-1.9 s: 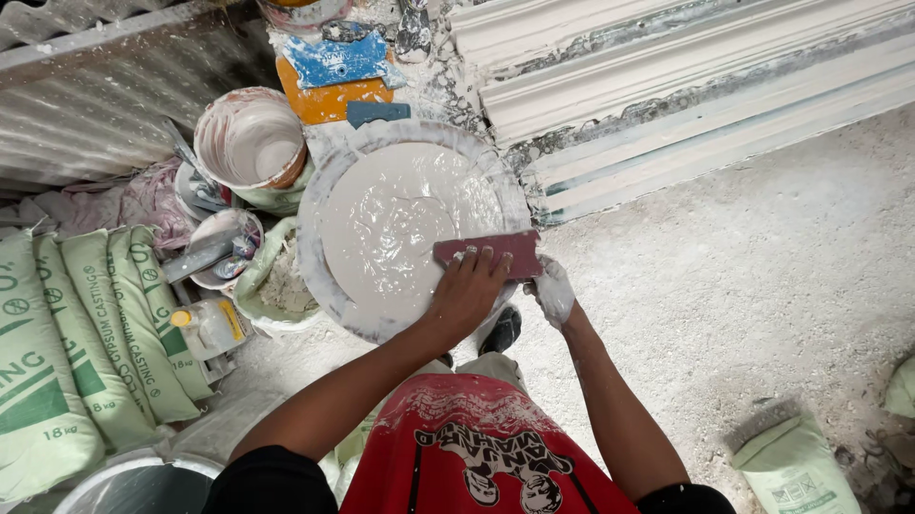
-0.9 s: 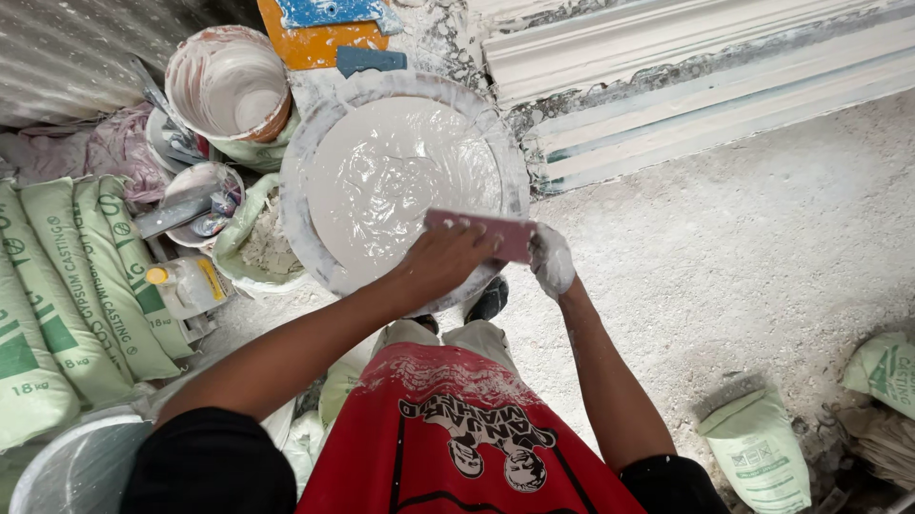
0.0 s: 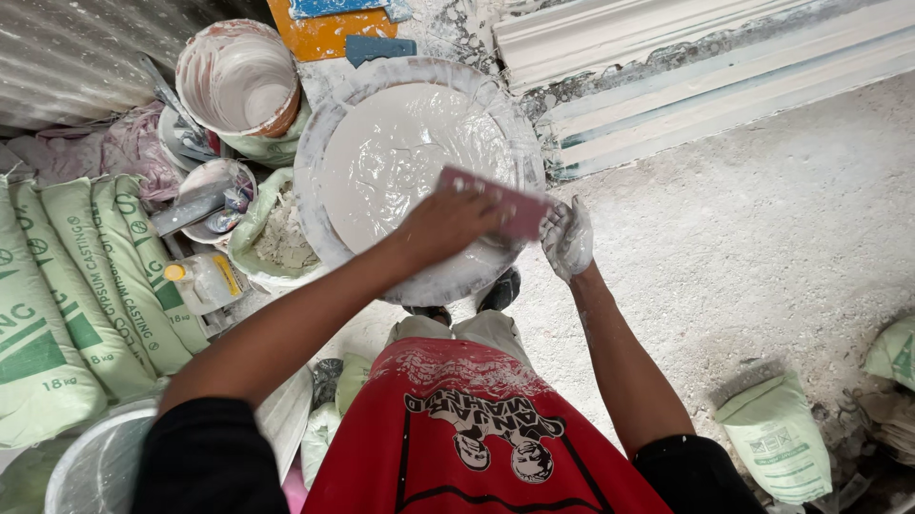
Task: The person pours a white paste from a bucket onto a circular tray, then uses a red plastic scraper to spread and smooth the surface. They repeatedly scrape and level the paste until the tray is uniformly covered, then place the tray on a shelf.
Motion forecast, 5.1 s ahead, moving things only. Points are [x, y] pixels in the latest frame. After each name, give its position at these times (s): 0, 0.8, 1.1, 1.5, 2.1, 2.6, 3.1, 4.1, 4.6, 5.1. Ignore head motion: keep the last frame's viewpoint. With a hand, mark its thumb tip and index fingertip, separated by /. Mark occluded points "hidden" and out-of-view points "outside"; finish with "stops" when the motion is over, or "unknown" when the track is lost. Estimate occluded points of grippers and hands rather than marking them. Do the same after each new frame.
dark red plastic scraper: [495, 203] [395, 272] [324, 193] [392, 120] [411, 103] [333, 114] [353, 105] [411, 111] [389, 223] [317, 227]
left hand: [480, 225]/[508, 209] [369, 286]/[400, 280] [288, 224]/[319, 202] [361, 129]/[387, 129] [386, 100]/[411, 95] [309, 118]/[334, 108] [329, 123]/[350, 104] [363, 122]/[376, 114] [355, 249]/[370, 235] [310, 270]/[298, 252]
right hand: [580, 189]/[539, 185] [567, 193]/[538, 188] [539, 206]/[534, 193] [526, 205]/[534, 183] [528, 216]/[533, 201] [527, 214]/[533, 201] [524, 214]/[528, 200] [497, 188]/[463, 200] [426, 163]/[403, 171] outside/[390, 11]

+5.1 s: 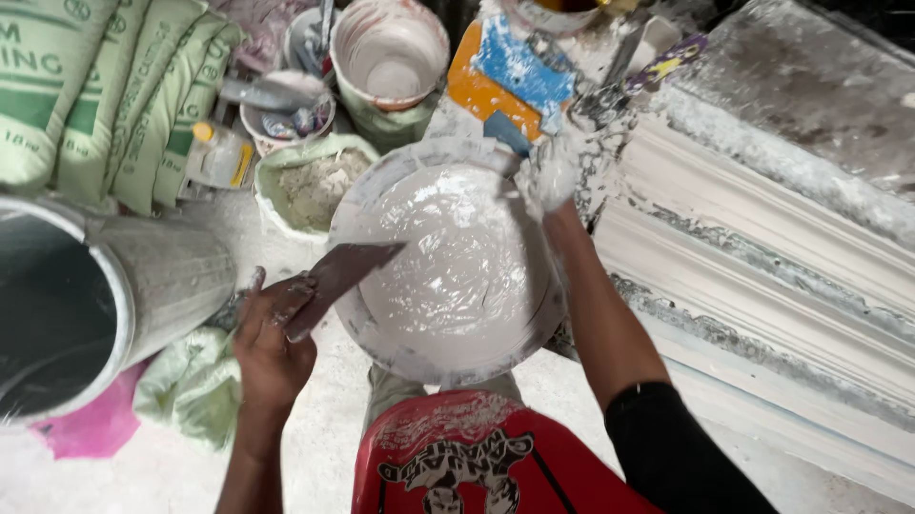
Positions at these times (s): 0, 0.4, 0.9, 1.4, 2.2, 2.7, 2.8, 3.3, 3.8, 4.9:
dark red plastic scraper: [339, 280] [381, 239] [489, 238] [494, 248] [438, 208] [461, 254] [464, 258] [397, 214] [433, 245] [423, 198]
left hand: [301, 308]/[305, 293] [370, 280]/[358, 245] [484, 266]/[482, 255] [494, 278]/[493, 264] [440, 252]/[430, 232] [462, 268]/[456, 255] [452, 275]/[452, 255] [392, 245]/[398, 239] [427, 271]/[432, 268] [364, 188]/[408, 194]
right hand: [559, 131]/[542, 155] [571, 156]/[519, 147] [550, 156]/[491, 148] [506, 136]/[462, 130] [476, 203]/[452, 195] [463, 199]/[449, 187] [466, 203]/[450, 192] [495, 211]/[461, 193] [536, 194]/[490, 172] [514, 365]/[525, 360]

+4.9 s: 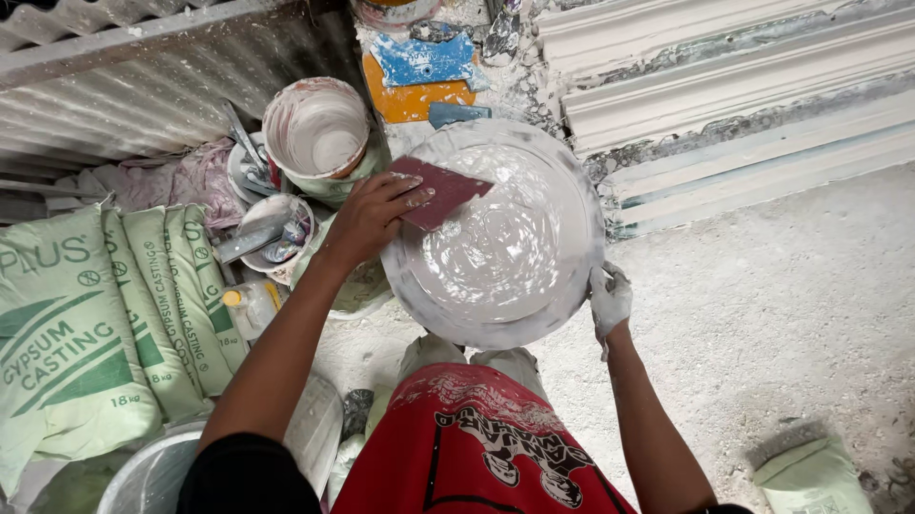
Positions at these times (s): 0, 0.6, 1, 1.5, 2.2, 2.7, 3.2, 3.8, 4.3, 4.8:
dark red plastic scraper: [436, 191] [435, 213] [405, 242] [418, 185] [343, 198] [424, 197] [420, 203] [392, 229] [418, 204] [423, 199]
left hand: [391, 218]/[424, 196] [411, 243]/[438, 217] [378, 271]/[407, 244] [385, 217]/[409, 185] [316, 225]/[344, 193] [397, 216]/[417, 197] [392, 224]/[416, 202] [357, 266]/[393, 235] [384, 229]/[412, 205] [393, 226]/[420, 202]
right hand: [592, 263]/[597, 255] [597, 258]/[596, 254] [597, 260]/[597, 253] [597, 266]/[593, 263] [598, 263]/[593, 260] [597, 266]/[595, 261] [598, 272]/[596, 267] [598, 275]/[593, 267] [596, 273]/[591, 268] [591, 285]/[593, 286]

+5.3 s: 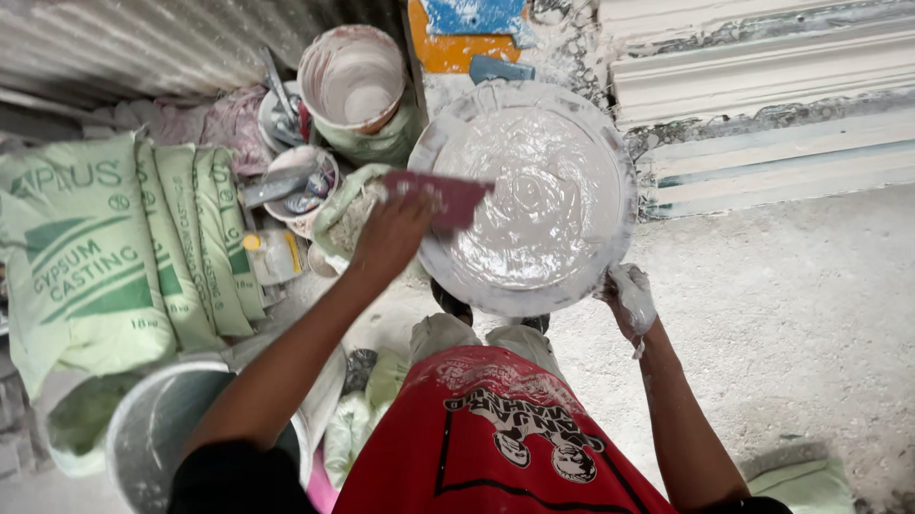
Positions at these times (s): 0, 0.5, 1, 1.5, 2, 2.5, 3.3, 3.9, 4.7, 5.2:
dark red plastic scraper: [437, 198] [491, 311] [502, 300] [451, 254] [501, 282] [557, 308] [591, 295] [571, 306] [535, 285] [350, 237]
left hand: [408, 230]/[429, 199] [471, 342]/[481, 312] [506, 326]/[498, 299] [456, 278]/[449, 248] [502, 314]/[491, 290] [565, 340]/[547, 309] [594, 324]/[584, 296] [572, 334]/[558, 311] [504, 330]/[508, 307] [346, 246]/[358, 218]
right hand: [613, 264]/[611, 273] [598, 287]/[593, 295] [616, 260]/[614, 270] [612, 262]/[612, 275] [600, 289]/[591, 305] [584, 312]/[578, 318] [611, 274]/[603, 283] [595, 292]/[586, 300] [594, 295]/[584, 306] [627, 244]/[619, 254]

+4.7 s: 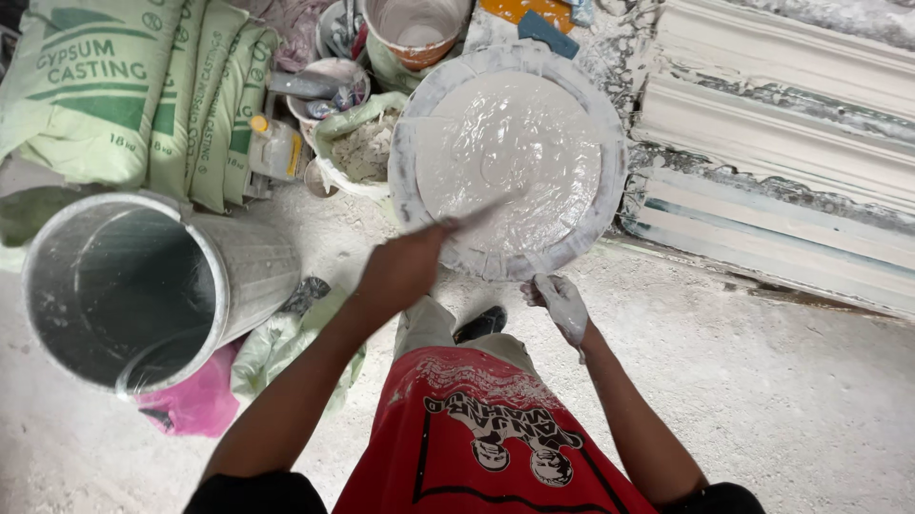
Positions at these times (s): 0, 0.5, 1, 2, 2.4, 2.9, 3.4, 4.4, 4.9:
dark red plastic scraper: [479, 217] [333, 106] [364, 94] [377, 115] [376, 106] [376, 117] [377, 118] [339, 70] [423, 115]
left hand: [432, 246]/[446, 228] [324, 110]/[349, 95] [381, 125]/[358, 93] [391, 154]/[367, 120] [389, 155]/[363, 116] [387, 151]/[367, 120] [392, 156]/[367, 120] [316, 91]/[331, 84] [395, 133]/[413, 116]
right hand: [538, 274]/[525, 283] [588, 236]/[578, 245] [472, 163]/[503, 115] [472, 156]/[517, 125] [441, 134]/[479, 100] [416, 168]/[454, 136] [439, 200]/[480, 164] [528, 88]/[530, 87] [605, 258]/[602, 261]

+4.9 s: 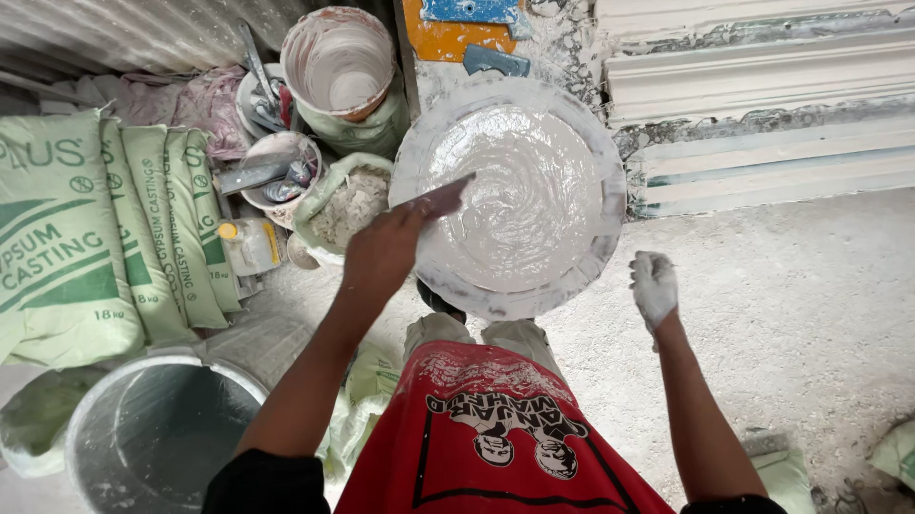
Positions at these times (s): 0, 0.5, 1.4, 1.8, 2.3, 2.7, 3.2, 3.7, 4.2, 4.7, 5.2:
dark red plastic scraper: [429, 203] [495, 314] [491, 272] [500, 295] [559, 307] [490, 288] [462, 263] [479, 273] [560, 301] [545, 297] [552, 267]
left hand: [410, 232]/[418, 206] [488, 339]/[497, 306] [482, 305]/[482, 283] [488, 330]/[489, 301] [565, 332]/[554, 311] [510, 302]/[490, 281] [481, 285]/[466, 268] [489, 295]/[479, 285] [569, 332]/[556, 315] [561, 319]/[545, 295] [555, 293]/[546, 269]
right hand: [637, 254]/[633, 256] [611, 256]/[604, 263] [585, 288]/[578, 296] [619, 265]/[611, 269] [589, 289]/[584, 299] [610, 262]/[606, 272] [615, 266]/[606, 274] [605, 282]/[597, 292] [581, 299]/[569, 300] [584, 298]/[570, 289] [608, 286]/[577, 290]

